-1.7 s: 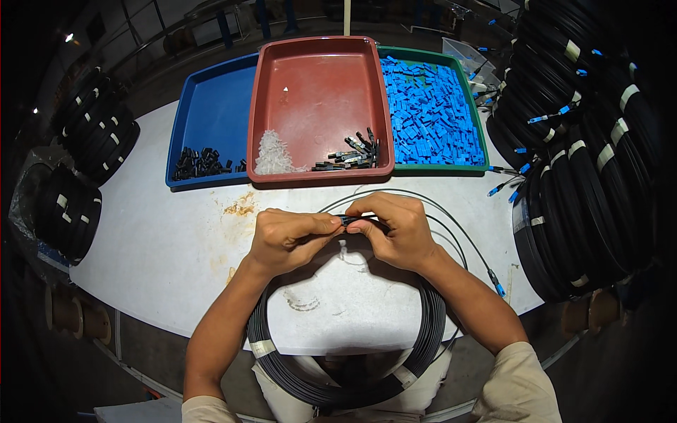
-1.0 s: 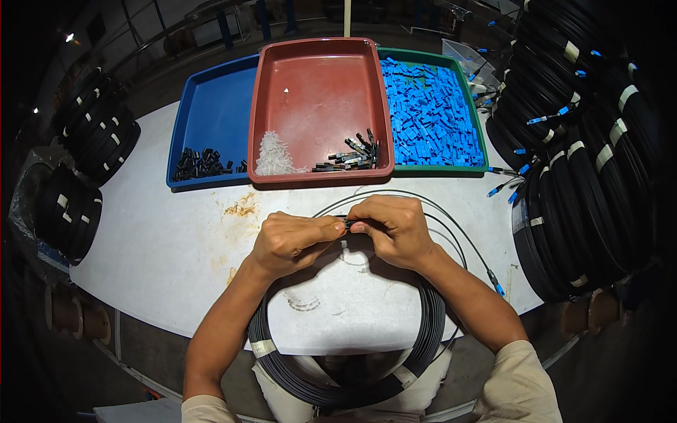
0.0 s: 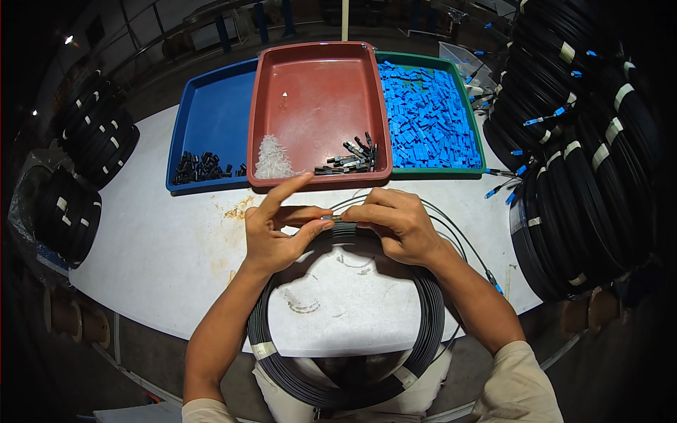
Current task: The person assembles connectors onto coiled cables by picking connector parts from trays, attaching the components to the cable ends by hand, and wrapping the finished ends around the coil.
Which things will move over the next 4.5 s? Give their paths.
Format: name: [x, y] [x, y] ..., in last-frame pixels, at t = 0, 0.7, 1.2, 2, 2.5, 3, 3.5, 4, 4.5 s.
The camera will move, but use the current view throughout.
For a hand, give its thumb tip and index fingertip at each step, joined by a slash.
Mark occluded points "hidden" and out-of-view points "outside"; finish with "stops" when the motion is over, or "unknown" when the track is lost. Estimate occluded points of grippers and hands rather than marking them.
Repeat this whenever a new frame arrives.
coiled black cable with connector ends: [346, 316] [345, 315] [344, 316] [341, 294] [337, 292] [346, 311] stops
small clear dust cap: hidden hidden hidden hidden hidden [320, 173] [330, 198] [338, 205] [338, 207]
left hand: [326, 224]/[308, 175] [325, 230]/[305, 226] [331, 232]/[315, 234] [277, 153]/[284, 148] [281, 153]/[281, 148] [314, 171]/[312, 167] [325, 203]/[321, 175] [331, 212]/[329, 187] [333, 211]/[335, 200]
right hand: [373, 227]/[347, 215] [367, 233]/[338, 224] [361, 230]/[345, 220] [364, 236]/[351, 228] [370, 239]/[354, 230] [370, 205]/[363, 197] [375, 209]/[357, 199] [372, 210]/[357, 201] [378, 213]/[354, 204]

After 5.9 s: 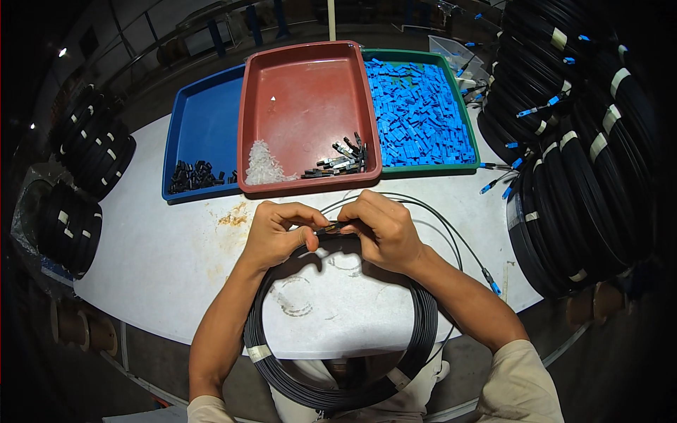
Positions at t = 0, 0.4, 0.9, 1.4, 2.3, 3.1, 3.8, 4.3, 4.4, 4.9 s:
coiled black cable with connector ends: [341, 319] [341, 320] [341, 320] [340, 316] [341, 318] [348, 304] stops
small clear dust cap: [317, 232] [316, 231] [318, 226] [320, 213] hidden hidden hidden hidden hidden hidden
left hand: [320, 237]/[322, 224] [319, 235]/[321, 225] [322, 231]/[322, 218] [315, 216]/[315, 210] [296, 192]/[295, 175] [405, 126]/[415, 122] [404, 142]/[423, 136] [397, 160]/[405, 156] [400, 161]/[408, 158] [398, 154]/[408, 150]
right hand: [345, 227]/[346, 219] [344, 227]/[346, 219] [347, 225]/[348, 215] [358, 220]/[344, 209] [332, 221]/[329, 215] [335, 233]/[331, 229] [344, 239]/[331, 229] [342, 238]/[331, 229] [343, 238]/[332, 228] [339, 234]/[333, 226]

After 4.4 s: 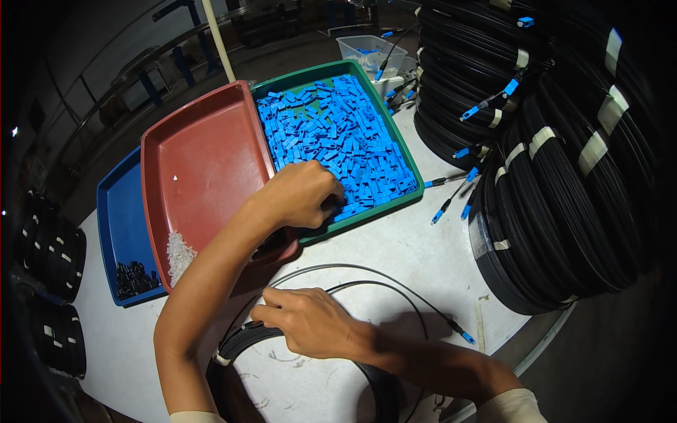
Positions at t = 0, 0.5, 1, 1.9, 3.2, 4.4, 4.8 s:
coiled black cable with connector ends: [304, 386] [301, 388] [303, 387] [299, 388] [294, 402] stops
blue connector housing: hidden hidden hidden [277, 204] [227, 302] [242, 309] [227, 315]
left hand: [326, 211]/[335, 203] [319, 206]/[331, 197] [344, 217]/[354, 204] [291, 215]/[268, 211] [217, 303]/[228, 290] [247, 318]/[240, 302] [237, 316]/[226, 307]
right hand: [279, 323]/[264, 318] [273, 321]/[263, 316] [282, 323]/[266, 319] [276, 319]/[268, 315] [299, 298]/[262, 297] [288, 313]/[255, 310] [284, 310]/[253, 308]

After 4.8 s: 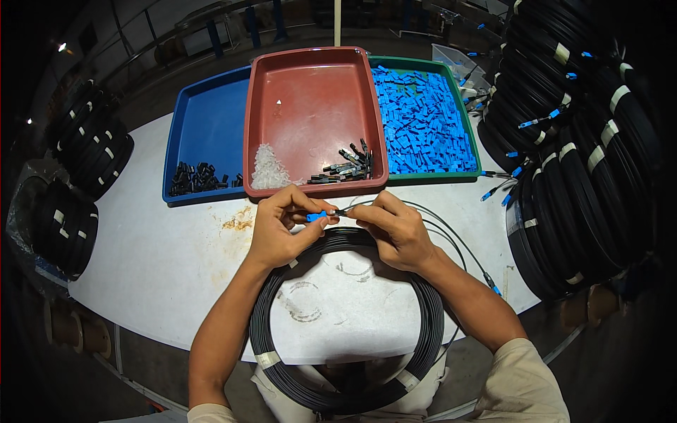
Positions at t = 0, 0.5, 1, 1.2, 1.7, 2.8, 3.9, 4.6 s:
blue connector housing: [316, 217] [318, 215] [321, 220] [320, 216] [323, 211] [323, 214] [329, 227] [330, 233]
left hand: [326, 220]/[318, 209] [333, 220]/[333, 214] [336, 224]/[335, 214] [335, 220]/[335, 210] [333, 217]/[327, 195] [330, 221]/[327, 193] [334, 233]/[334, 219] [337, 239]/[334, 228]
right hand: [367, 226]/[350, 212] [361, 232]/[349, 218] [351, 241]/[348, 227] [351, 237]/[351, 222] [355, 229]/[356, 216] [360, 219]/[359, 209] [360, 223]/[365, 217] [356, 228]/[364, 223]

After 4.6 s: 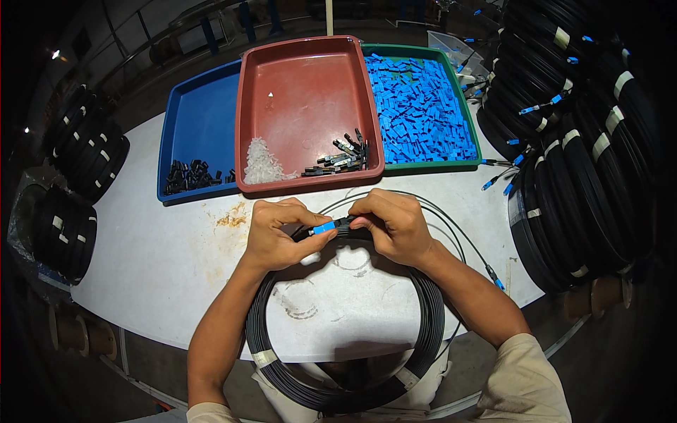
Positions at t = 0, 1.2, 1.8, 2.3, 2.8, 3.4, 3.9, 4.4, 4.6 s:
coiled black cable with connector ends: [345, 317] [348, 318] [354, 307] [359, 300] [363, 293] [365, 295] [358, 301] [366, 296] [358, 302]
blue connector housing: [324, 227] [266, 197] [389, 107] hidden hidden hidden hidden hidden hidden
left hand: [331, 234]/[328, 222] [272, 202]/[242, 223] [395, 116]/[376, 107] [397, 83]/[403, 72] [393, 86]/[403, 82] [400, 80]/[402, 69] [400, 81]/[405, 74] [393, 68]/[405, 62] [390, 67]/[391, 58]
right hand: [351, 221]/[359, 216] [375, 191]/[378, 183] [347, 217]/[349, 210] [350, 215]/[352, 210] [354, 216]/[357, 209] [354, 216]/[358, 208] [356, 211]/[359, 204] stops

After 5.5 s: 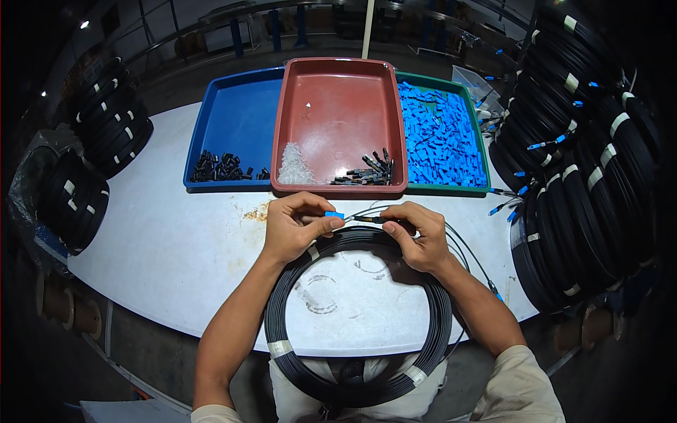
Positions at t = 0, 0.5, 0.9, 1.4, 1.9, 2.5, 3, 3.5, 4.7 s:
blue connector housing: [334, 216] [337, 219] [339, 224] [349, 234] [348, 242] [353, 246] [352, 254] [349, 251] hidden
left hand: [338, 220]/[332, 212] [337, 221]/[333, 218] [342, 226]/[335, 226] [354, 244]/[343, 231] [354, 246]/[354, 234] [356, 249]/[356, 238] [359, 258]/[356, 247] [358, 251]/[360, 237] [356, 250]/[360, 239]
right hand: [384, 224]/[385, 215] [381, 227]/[384, 217] [380, 229]/[382, 221] [376, 235]/[377, 227] [378, 239]/[382, 234] [383, 241]/[386, 237] [380, 247]/[383, 242] [371, 250]/[375, 241] [375, 248]/[374, 239]

